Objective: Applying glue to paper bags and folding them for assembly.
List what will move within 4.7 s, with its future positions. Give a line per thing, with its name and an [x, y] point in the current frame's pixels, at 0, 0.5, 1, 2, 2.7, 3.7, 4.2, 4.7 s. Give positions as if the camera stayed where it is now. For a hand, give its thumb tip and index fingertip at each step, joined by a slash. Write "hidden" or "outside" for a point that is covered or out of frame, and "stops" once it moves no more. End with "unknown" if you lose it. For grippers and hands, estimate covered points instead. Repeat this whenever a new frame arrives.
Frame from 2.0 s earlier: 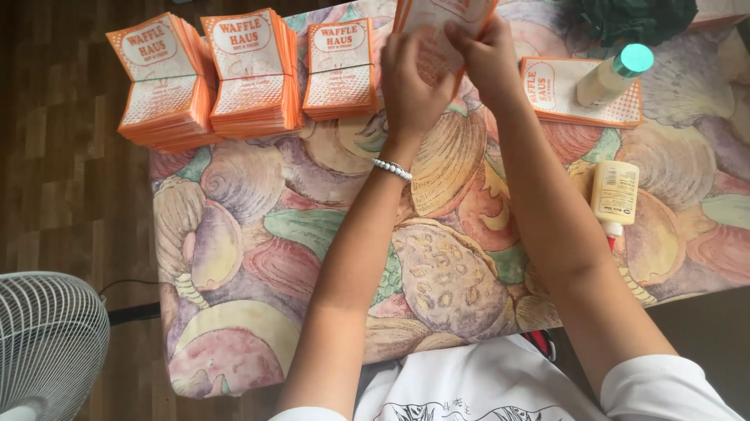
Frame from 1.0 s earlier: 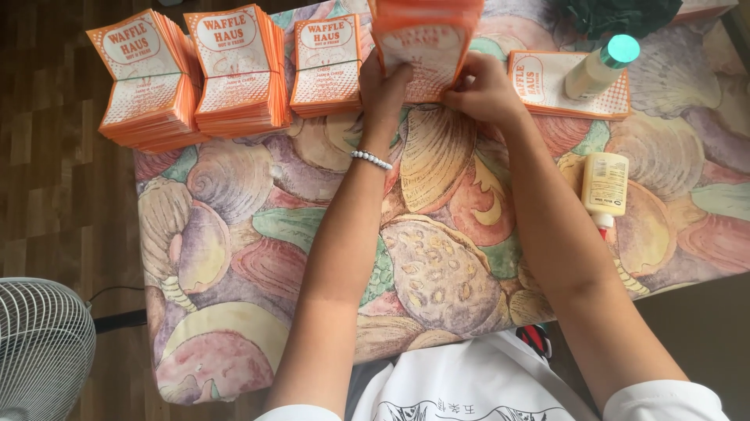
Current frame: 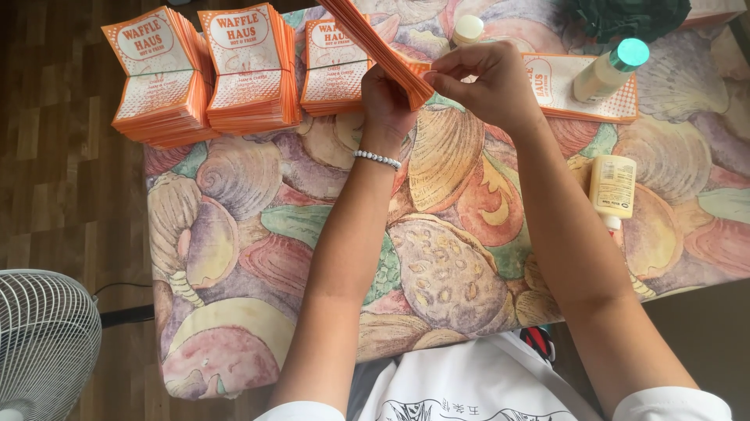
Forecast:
thick stack of orange Waffle Haus paper bags: [377, 49] [374, 54] [416, 31] [432, 49] [430, 51] [426, 55] stops
small bottle with white cap: [468, 32] [468, 32] [468, 32] [438, 41] [433, 45] stops
left hand: [401, 69]/[394, 73] [388, 59]/[399, 64] [409, 53]/[401, 45] [418, 67]/[407, 58] [422, 97]/[414, 67] [413, 82]/[410, 88] [417, 79]/[416, 78] [416, 83]/[412, 79]
right hand: [426, 79]/[431, 75] [435, 98]/[430, 77] [447, 70]/[452, 62] [440, 56]/[444, 45] [449, 78]/[442, 90] [449, 67]/[445, 69] [464, 77]/[448, 82] [440, 81]/[437, 78]

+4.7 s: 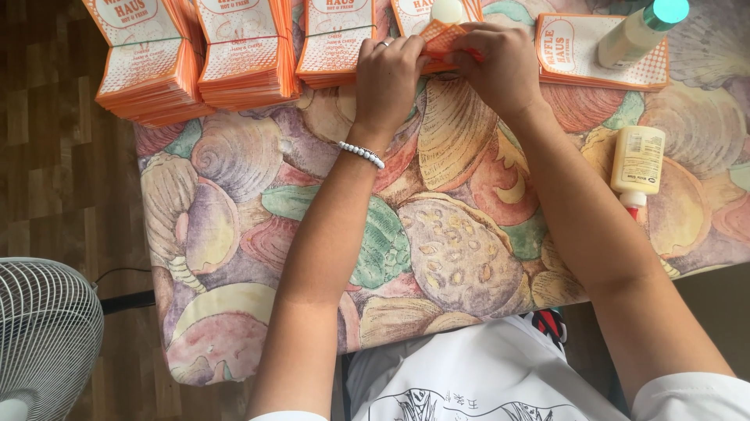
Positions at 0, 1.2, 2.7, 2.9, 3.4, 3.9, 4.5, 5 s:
left hand: [429, 54]/[425, 49] [429, 52]/[426, 42] [419, 51]/[417, 58] [426, 48]/[423, 48] [421, 57]/[424, 71] [427, 62]/[417, 45] [418, 58]/[425, 53] [422, 53]/[417, 63]
right hand: [456, 50]/[452, 47] [452, 55]/[443, 61] [469, 47]/[447, 49] [444, 52]/[440, 53] [452, 69]/[447, 66] [455, 48]/[454, 46] [450, 60]/[446, 59] [478, 49]/[452, 59]

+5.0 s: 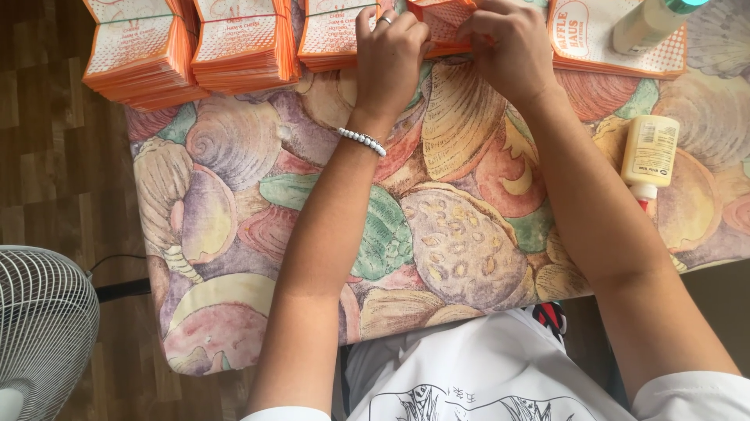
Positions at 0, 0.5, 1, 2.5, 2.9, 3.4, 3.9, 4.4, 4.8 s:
thick stack of orange Waffle Haus paper bags: [445, 14] [448, 14] [446, 15] [463, 46] stops
thin stack of orange Waffle Haus paper bags: hidden hidden hidden outside [515, 86] [514, 92] [517, 88] [514, 129] [497, 113]
left hand: [429, 35]/[424, 46] [427, 32]/[430, 43] [428, 33]/outside outside/[406, 0] [486, 93]/[478, 65] [488, 102]/[482, 74] [495, 92]/[487, 74] [449, 64]/[471, 93] [469, 94]/[439, 55]
right hand: [488, 32]/[460, 42] [464, 42]/[455, 37] [478, 32]/[451, 7] [531, 30]/outside [491, 99]/[522, 56] [506, 108]/[529, 57] [518, 102]/[536, 67] [509, 118]/[530, 107] [572, 83]/[564, 60]

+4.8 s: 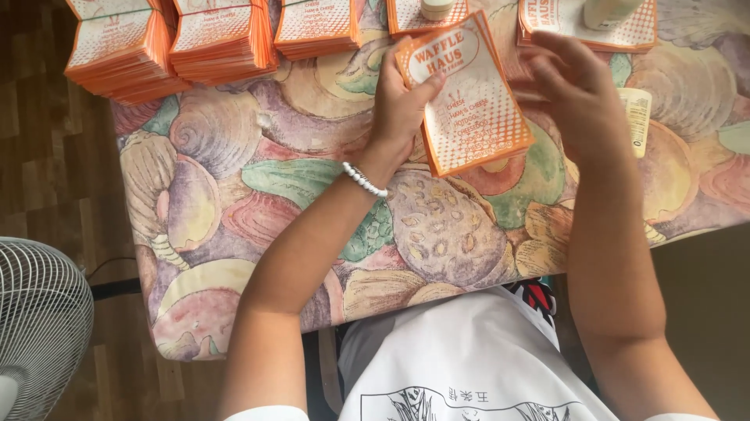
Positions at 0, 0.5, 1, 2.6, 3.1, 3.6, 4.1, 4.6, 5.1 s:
thin stack of orange Waffle Haus paper bags: [464, 95] [481, 88] [478, 92] [462, 79] stops
yellow glue bottle with red nozzle: [634, 123] [634, 123] [634, 123] [624, 117] [649, 152] [678, 190] [541, 225] [552, 234] [567, 226]
left hand: [440, 79]/[411, 43] [454, 104]/[439, 62] [474, 161]/[464, 122] [467, 198]/[485, 178] [453, 198]/[500, 190] [471, 204]/[502, 182] [475, 215]/[506, 189] stops
right hand: [532, 60]/[526, 39] [513, 103]/[511, 77] [527, 114]/[528, 103] [603, 129]/[632, 111] unknown

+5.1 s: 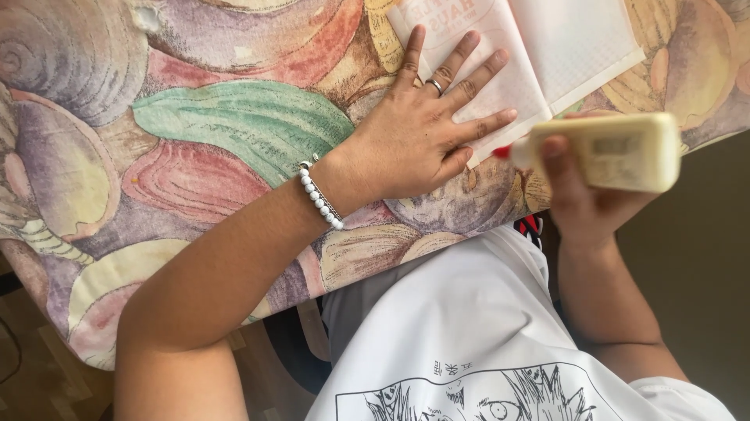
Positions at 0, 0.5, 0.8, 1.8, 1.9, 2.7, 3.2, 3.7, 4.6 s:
single Waffle Haus paper bag: [518, 47] [516, 45] [517, 46] [533, 46] [534, 46] [508, 59] [515, 65] [505, 73] [505, 75]
yellow glue bottle with red nozzle: [600, 152] [601, 152] [645, 125] [689, 118] [671, 116] outside [662, 181] [628, 174] [670, 153]
left hand: [479, 152]/[520, 113] [477, 151]/[517, 114] [477, 150]/[518, 112] [487, 154]/[527, 85] [488, 157]/[521, 92] [520, 112]/[543, 100] [510, 166]/[524, 133] [498, 175]/[519, 132] [490, 161]/[518, 132]
right hand: [555, 132]/[584, 126] [561, 128]/[603, 118] [602, 103]/[671, 101] [650, 100]/[744, 97] [642, 92]/[694, 92] outside [615, 165]/[660, 152] [574, 161]/[600, 147] [624, 133]/[721, 135]

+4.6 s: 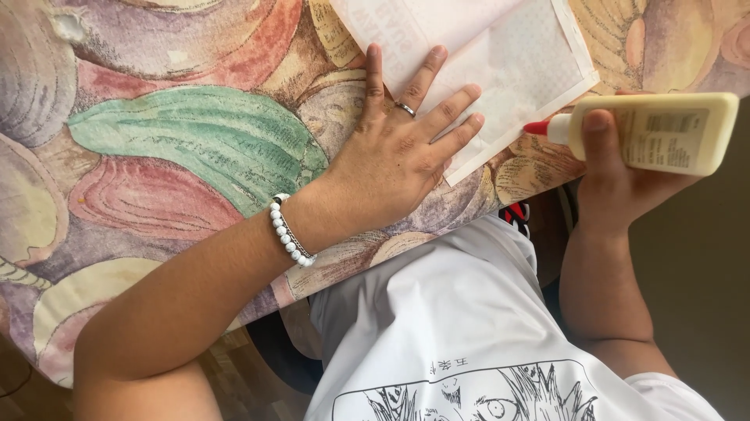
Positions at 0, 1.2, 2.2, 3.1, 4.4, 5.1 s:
single Waffle Haus paper bag: [463, 58] [463, 55] [461, 52] [487, 73] [537, 102] [535, 135]
yellow glue bottle with red nozzle: [647, 133] [623, 130] outside outside stops
left hand: [454, 153]/[482, 120] [459, 155]/[485, 119] [458, 159]/[484, 118] [448, 151]/[463, 155] [465, 124]/[461, 92] [470, 122]/[474, 97]
right hand: [600, 113]/[702, 110] [583, 112]/[616, 102] [742, 17]/outside [532, 34]/outside [562, 81]/outside [589, 107]/outside

